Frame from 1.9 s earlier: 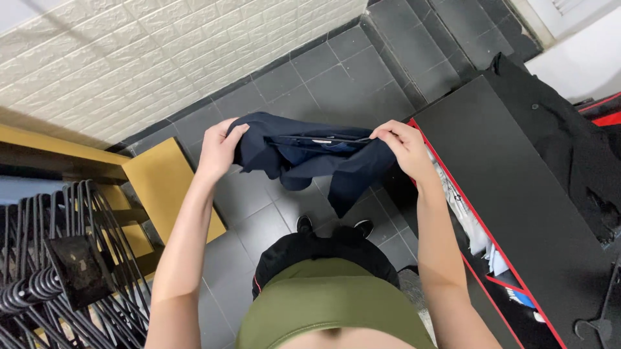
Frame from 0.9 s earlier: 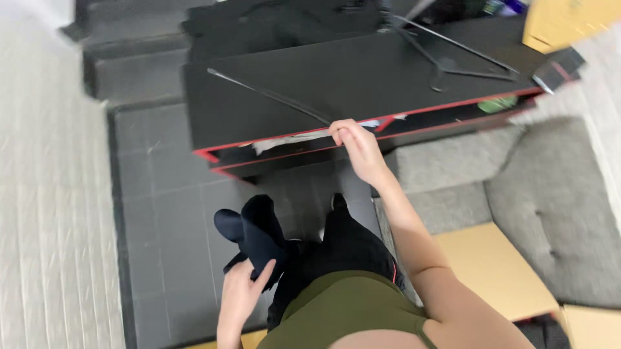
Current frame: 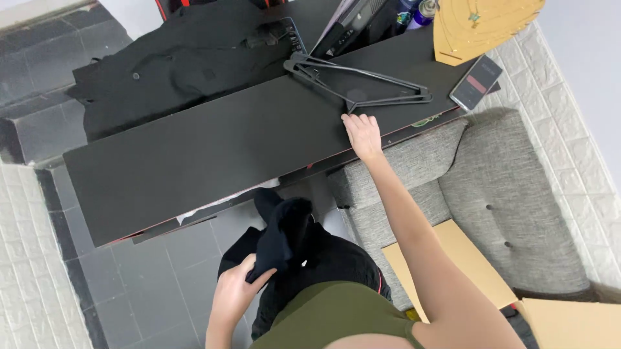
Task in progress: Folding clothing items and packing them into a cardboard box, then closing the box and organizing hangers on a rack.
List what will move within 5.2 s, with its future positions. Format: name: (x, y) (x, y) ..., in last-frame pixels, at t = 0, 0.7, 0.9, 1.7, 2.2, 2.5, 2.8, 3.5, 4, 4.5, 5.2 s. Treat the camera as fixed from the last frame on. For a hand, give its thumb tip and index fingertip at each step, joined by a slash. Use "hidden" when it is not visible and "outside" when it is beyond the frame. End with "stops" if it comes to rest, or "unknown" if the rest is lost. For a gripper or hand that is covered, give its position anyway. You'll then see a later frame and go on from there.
navy blue jacket: (275, 238) (292, 230) (299, 236) (333, 321) (409, 341) (446, 340) (503, 324) outside outside outside outside
left hand: (271, 272)/(263, 267) (299, 263)/(276, 258) (288, 283)/(278, 265) outside/(356, 341) (381, 269)/(385, 259) (425, 261)/(411, 253) (523, 281)/(498, 268) (565, 341)/(534, 329) outside outside outside
right hand: (346, 121)/(342, 115) (341, 192)/(316, 186) (335, 215)/(323, 200) (358, 315)/(361, 311) outside outside outside outside outside outside outside

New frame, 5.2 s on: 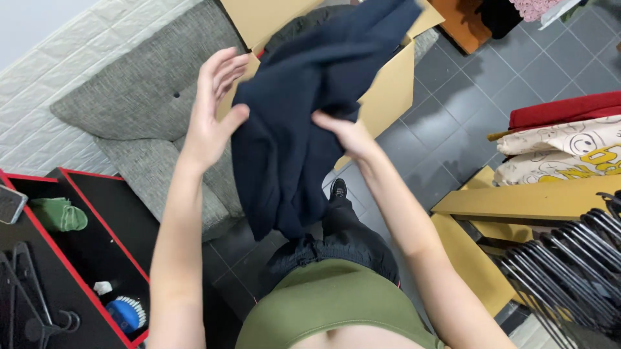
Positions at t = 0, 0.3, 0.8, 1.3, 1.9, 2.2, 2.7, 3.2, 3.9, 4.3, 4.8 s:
navy blue jacket: (296, 121) (344, 52) (380, 1) (369, 18) outside (345, 20) (324, 35) (323, 53) (320, 57) stops
left hand: (247, 107)/(231, 52) (311, 159)/(297, 102) (380, 52)/(357, 31) outside outside (324, 18)/(311, 24) (298, 66)/(271, 65) (303, 73)/(284, 68) (331, 70)/(312, 53) (332, 85)/(317, 66) (331, 86)/(317, 69)
right hand: (314, 116)/(316, 96) (367, 33)/(368, 19) outside (395, 18)/(395, 17) outside (333, 63)/(349, 55) (330, 71)/(334, 55) (338, 82)/(318, 57) (331, 39)/(330, 21) (330, 49)/(333, 28) (330, 53)/(332, 32)

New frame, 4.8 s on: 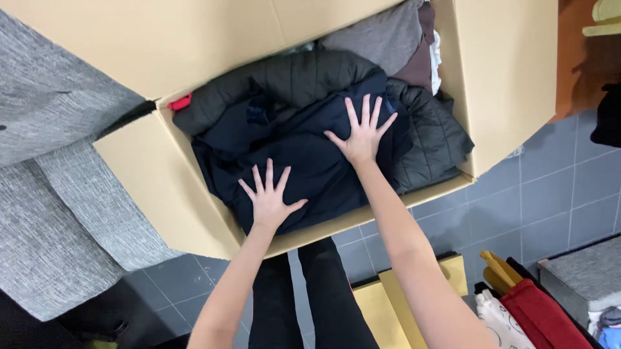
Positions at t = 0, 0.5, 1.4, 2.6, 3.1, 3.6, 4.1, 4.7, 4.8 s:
left hand: (303, 201)/(289, 166) (279, 180)/(252, 114) (272, 234)/(253, 215) outside outside outside outside outside outside
right hand: (328, 133)/(346, 97) (316, 213)/(314, 165) (324, 204)/(325, 175) outside outside outside outside outside outside

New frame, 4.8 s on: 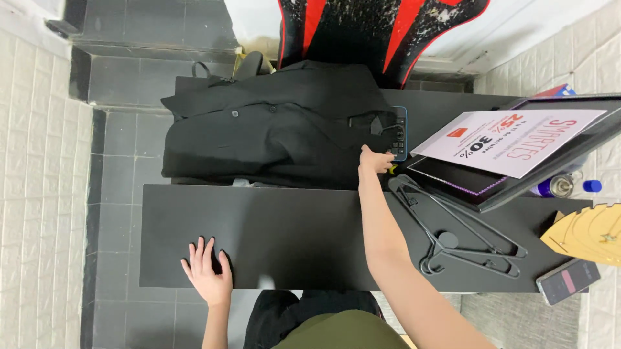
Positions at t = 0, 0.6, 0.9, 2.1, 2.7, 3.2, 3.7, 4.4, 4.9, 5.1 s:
black blazer: (272, 128) (270, 130) (270, 131) (268, 130) (126, 171) outside outside outside outside outside
black plastic hanger: (376, 126) (372, 99) (370, 98) (360, 96) (30, 154) outside outside outside outside outside
left hand: (220, 253)/(212, 240) (220, 253)/(213, 241) (220, 254)/(212, 241) (222, 256)/(214, 243) (183, 322)/(183, 311) outside outside outside outside outside
right hand: (366, 147)/(386, 154) (356, 126)/(360, 125) (352, 128)/(366, 132) (336, 131)/(344, 119) (112, 170)/(99, 155) outside outside outside outside outside

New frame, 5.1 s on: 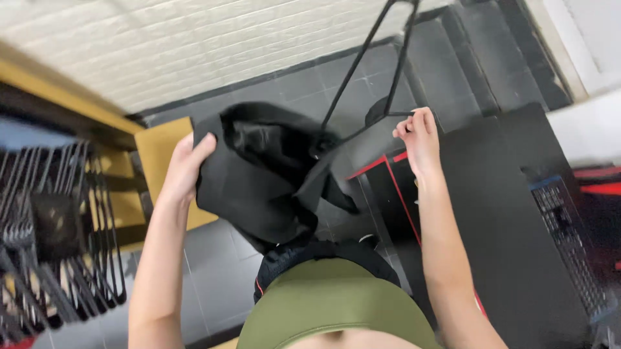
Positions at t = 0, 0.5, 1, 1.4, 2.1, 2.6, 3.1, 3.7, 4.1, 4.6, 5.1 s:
black blazer: (262, 174) (278, 184) (336, 205) (367, 231) (394, 268) (414, 279) (396, 316) outside outside outside outside
black plastic hanger: (369, 82) (520, 148) (536, 255) (521, 249) (527, 251) (527, 251) (527, 251) (527, 251) (527, 251) hidden hidden
left hand: (215, 134)/(218, 136) (293, 190)/(292, 187) (340, 216)/(328, 205) (386, 249)/(386, 236) (484, 344)/(492, 328) (499, 320)/(503, 298) (434, 290)/(442, 276) outside outside outside outside
right hand: (417, 111)/(413, 116) (537, 198)/(529, 205) (498, 240)/(495, 253) (473, 246)/(480, 255) (435, 327)/(459, 275) outside outside outside outside outside outside

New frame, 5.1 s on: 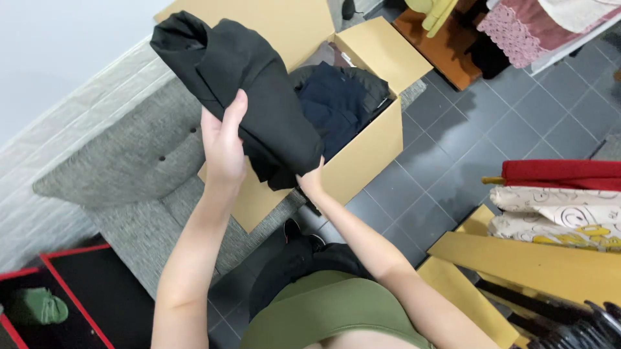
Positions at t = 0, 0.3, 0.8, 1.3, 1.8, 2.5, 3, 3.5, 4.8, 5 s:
black blazer: (252, 97) (254, 72) (264, 73) (276, 87) (304, 97) (312, 113) stops
left hand: (240, 95)/(220, 70) (227, 43)/(215, 29) (235, 31)/(223, 7) (258, 42)/(247, 30) (272, 65)/(266, 62) (304, 102)/(285, 90) (319, 110)/(301, 91) (319, 114)/(301, 96) (329, 92)/(313, 74) (328, 96)/(312, 78)
right hand: (268, 168)/(298, 130) (273, 157)/(320, 125) (297, 120)/(317, 106) (344, 80)/(350, 70) (353, 66)/(358, 54) (343, 96)/(347, 69) (329, 97)/(332, 77) (328, 103)/(331, 86) (340, 113)/(354, 95) (340, 114)/(352, 97)

